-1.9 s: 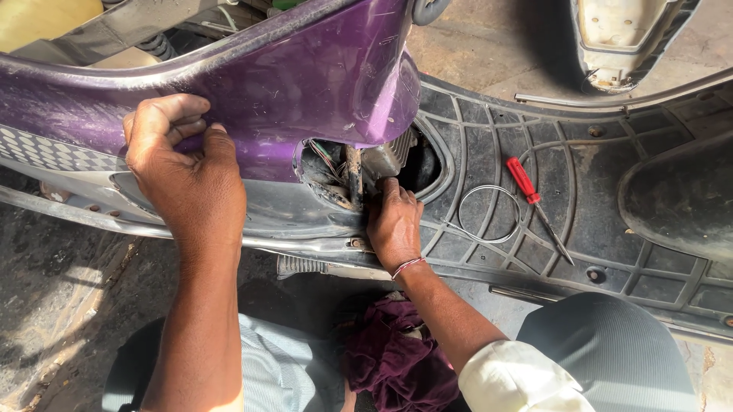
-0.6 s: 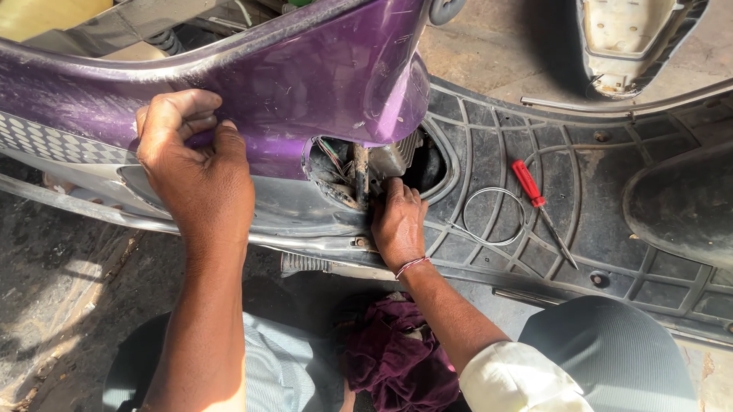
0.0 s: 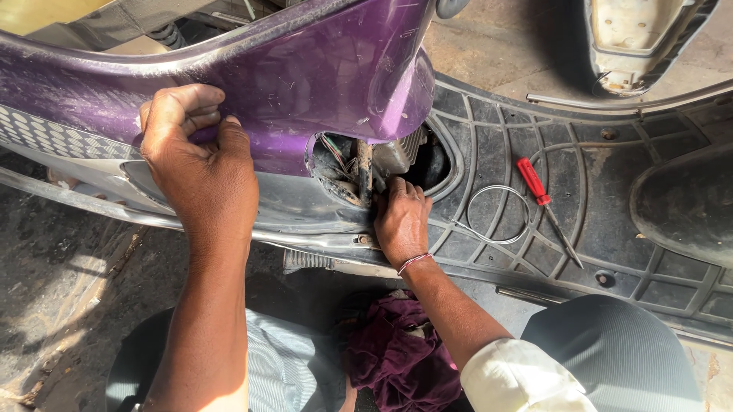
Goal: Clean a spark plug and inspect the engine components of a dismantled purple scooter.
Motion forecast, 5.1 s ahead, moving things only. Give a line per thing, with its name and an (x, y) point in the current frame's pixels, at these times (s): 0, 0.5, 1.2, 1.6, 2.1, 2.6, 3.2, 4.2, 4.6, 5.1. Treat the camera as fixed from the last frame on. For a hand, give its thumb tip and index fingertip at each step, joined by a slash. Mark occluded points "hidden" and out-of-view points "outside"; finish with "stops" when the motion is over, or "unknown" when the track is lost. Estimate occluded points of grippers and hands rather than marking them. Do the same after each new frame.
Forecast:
left hand: (232, 126)/(224, 103) (368, 164)/(370, 143) (398, 203)/(395, 200) (397, 198)/(392, 190) (392, 203)/(390, 196) (394, 206)/(387, 200) (390, 211)/(389, 201) (395, 201)/(390, 195) (399, 209)/(397, 204) (399, 200)/(393, 193)
right hand: (379, 198)/(386, 186) (388, 202)/(400, 178) (584, 192)/(587, 181) (553, 178)/(555, 171) (548, 175)/(550, 168) (547, 178)/(550, 172) (544, 180)/(546, 174) stops

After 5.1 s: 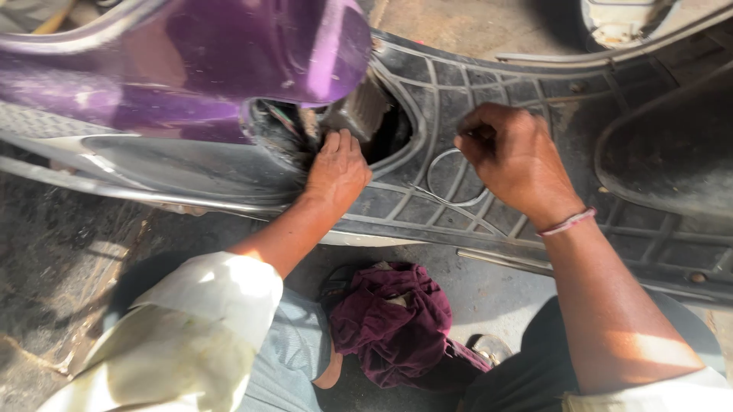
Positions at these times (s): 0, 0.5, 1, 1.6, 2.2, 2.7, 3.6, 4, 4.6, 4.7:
left hand: (351, 170)/(348, 165) (360, 173)/(351, 168) (359, 176)/(356, 171) (356, 175)/(352, 168) (352, 169)/(347, 160) (346, 165)/(339, 152) stops
right hand: (460, 139)/(463, 131) (449, 143)/(453, 129) (441, 147)/(443, 136) (433, 150)/(435, 140) (433, 152)/(439, 145) (426, 150)/(434, 144) (429, 154)/(432, 143) (419, 177)/(423, 154) (380, 196)/(379, 169) (378, 192)/(379, 165)

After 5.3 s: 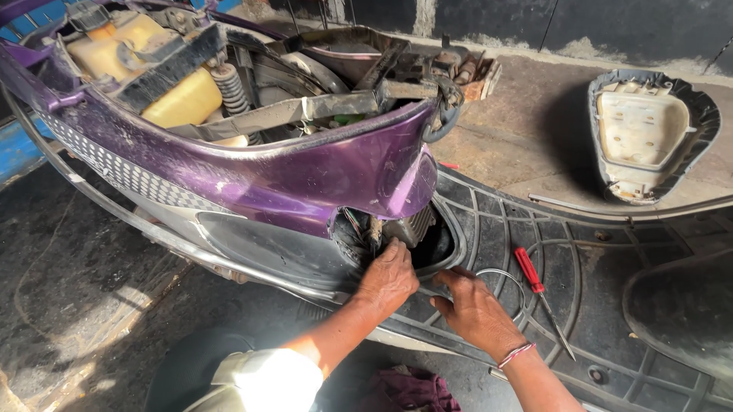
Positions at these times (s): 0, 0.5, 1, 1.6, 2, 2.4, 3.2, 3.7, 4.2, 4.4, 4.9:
left hand: (401, 277)/(397, 266) (365, 264)/(370, 242) (365, 290)/(361, 248) stops
right hand: (433, 302)/(438, 280) (427, 294)/(431, 268) (386, 268)/(397, 255) (380, 265)/(392, 259) (385, 271)/(396, 257) (384, 262)/(395, 254) (386, 263)/(397, 253) (388, 261)/(395, 256) (389, 263)/(393, 257) (384, 275)/(391, 246) (386, 273)/(394, 255)

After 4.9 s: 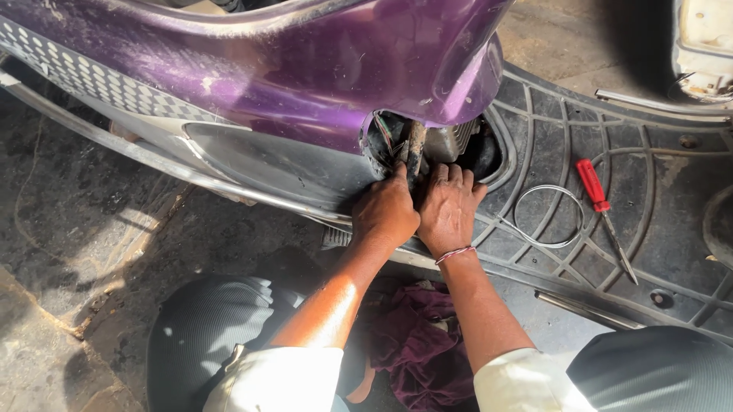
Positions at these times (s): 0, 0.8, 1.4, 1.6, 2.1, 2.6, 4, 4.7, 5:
red-handled screwdriver: (601, 208) (601, 208) (601, 208) (601, 208) (601, 208) (601, 208) (601, 208) (613, 147) (528, 146)
left hand: (403, 211)/(397, 163) (403, 211)/(398, 164) (404, 210)/(400, 166) (406, 210)/(399, 164) (407, 211)/(399, 163) (410, 213)/(397, 163) (412, 213)/(398, 161) (427, 198)/(427, 185) (433, 189)/(430, 180)
right hand: (426, 193)/(436, 172) (425, 194)/(437, 171) (429, 187)/(436, 167) (429, 190)/(436, 175) (429, 188)/(437, 177) (433, 191)/(443, 171) (453, 164)/(479, 161) (616, 129)/(649, 80) (541, 138)/(571, 115)

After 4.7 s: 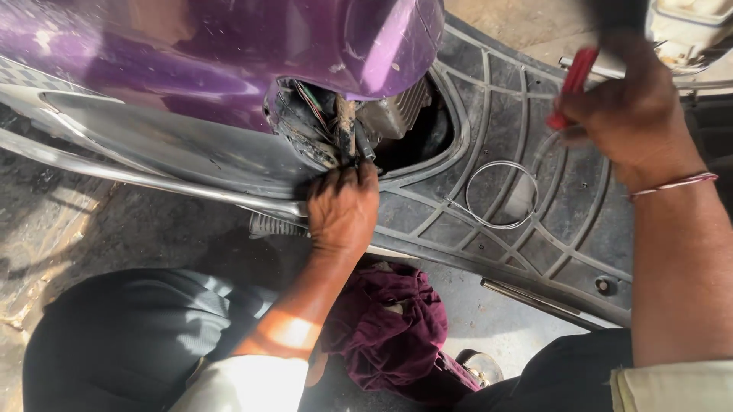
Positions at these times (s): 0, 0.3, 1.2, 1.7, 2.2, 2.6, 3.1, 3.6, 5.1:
red-handled screwdriver: (558, 121) (468, 119) (474, 109) (470, 110) (467, 100) (449, 103) (420, 108) (446, 118) (435, 111)
left hand: (362, 177)/(362, 163) (370, 167)/(367, 156) (380, 162)/(374, 164) (388, 158)/(374, 168) (385, 152)/(370, 162) (384, 152)/(372, 166) (384, 154)/(373, 166) (377, 160)/(370, 163) (390, 179)/(382, 160)
right hand: (563, 100)/(602, 42) (485, 110)/(519, 84) (488, 102)/(529, 77) (486, 101)/(527, 76) (477, 91)/(529, 54) (452, 98)/(503, 56) (415, 108)/(440, 57) (460, 108)/(493, 87) (457, 86)/(474, 69)

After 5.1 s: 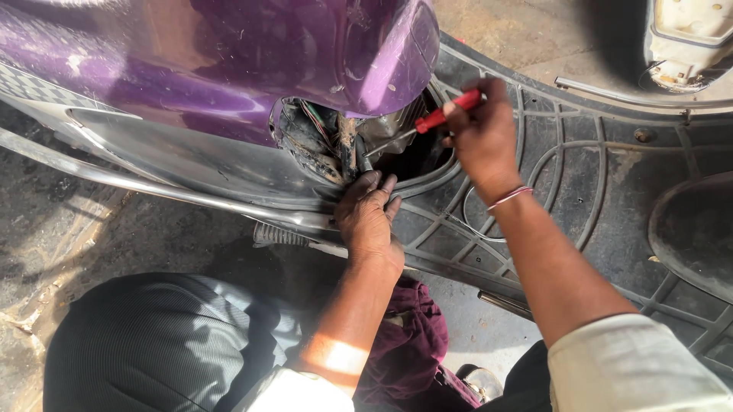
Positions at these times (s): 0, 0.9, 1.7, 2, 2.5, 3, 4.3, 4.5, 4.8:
red-handled screwdriver: (423, 125) (428, 148) (397, 123) (397, 129) (399, 134) (393, 135) (404, 138) stops
left hand: (383, 190)/(376, 171) (389, 203)/(371, 172) (389, 203)/(374, 173) (390, 204)/(373, 172) (395, 209)/(371, 174) (393, 204)/(368, 173) (391, 208)/(368, 177) stops
right hand: (446, 101)/(463, 85) (429, 158)/(435, 146) (410, 91)/(418, 72) (414, 102)/(426, 92) (419, 116)/(439, 97) (392, 144)/(398, 101) (418, 140)/(429, 132) (418, 144)/(421, 129) (419, 147)/(422, 131)

